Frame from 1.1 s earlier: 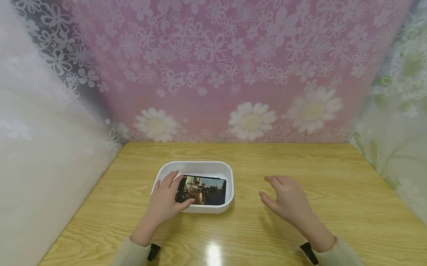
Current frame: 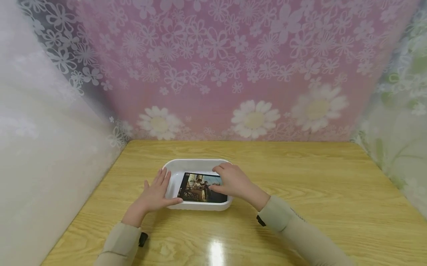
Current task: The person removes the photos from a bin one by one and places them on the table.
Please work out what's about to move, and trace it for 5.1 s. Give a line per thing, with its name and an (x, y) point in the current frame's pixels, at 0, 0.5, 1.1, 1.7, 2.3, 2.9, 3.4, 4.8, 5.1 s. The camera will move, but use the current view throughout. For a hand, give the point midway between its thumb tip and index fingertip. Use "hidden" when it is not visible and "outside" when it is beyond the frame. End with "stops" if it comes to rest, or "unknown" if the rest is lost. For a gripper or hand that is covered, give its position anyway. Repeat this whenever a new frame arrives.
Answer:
photo of people against a blue sky: (204, 188) (204, 188) (203, 187) (203, 187) (203, 186) (204, 184) (236, 150) (249, 173) (249, 173)
right hand: (215, 179) (213, 190) (214, 191) (215, 187) (211, 179) (213, 171) (254, 148) (268, 175) (269, 175)

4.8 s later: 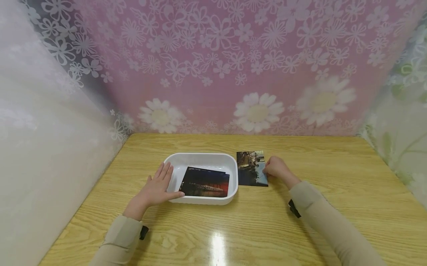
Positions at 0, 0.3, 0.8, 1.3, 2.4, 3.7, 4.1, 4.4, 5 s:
dark photo of a ship with red glow: (205, 183) (205, 183) (205, 183) (205, 183) (205, 183) (204, 177) (202, 172) (217, 153) (274, 155)
right hand: (271, 171) (272, 170) (259, 158) (229, 166) (216, 189) (213, 167) (217, 162) (236, 153) (291, 158)

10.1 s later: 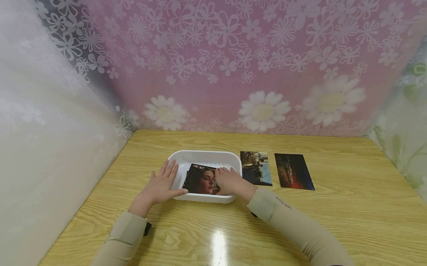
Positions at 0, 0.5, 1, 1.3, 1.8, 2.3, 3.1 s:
close-up photo of a woman's face: (206, 180) (206, 180) (206, 180) (205, 180) (204, 180) (204, 176) (247, 143)
right hand: (220, 183) (220, 182) (220, 180) (218, 172) (216, 169) (220, 165) (268, 150)

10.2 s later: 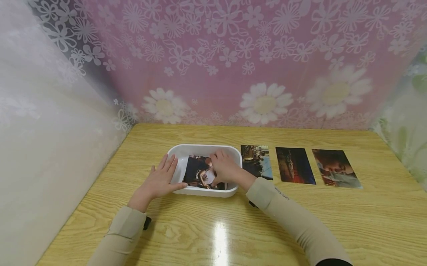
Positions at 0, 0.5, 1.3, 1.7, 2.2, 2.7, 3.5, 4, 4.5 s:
photo of an embracing couple: (206, 173) (206, 172) (218, 150) (259, 164) (269, 203) (262, 210) stops
right hand: (214, 170) (213, 160) (238, 145) (279, 164) (288, 206) (282, 213) (279, 201) (253, 176) (220, 170)

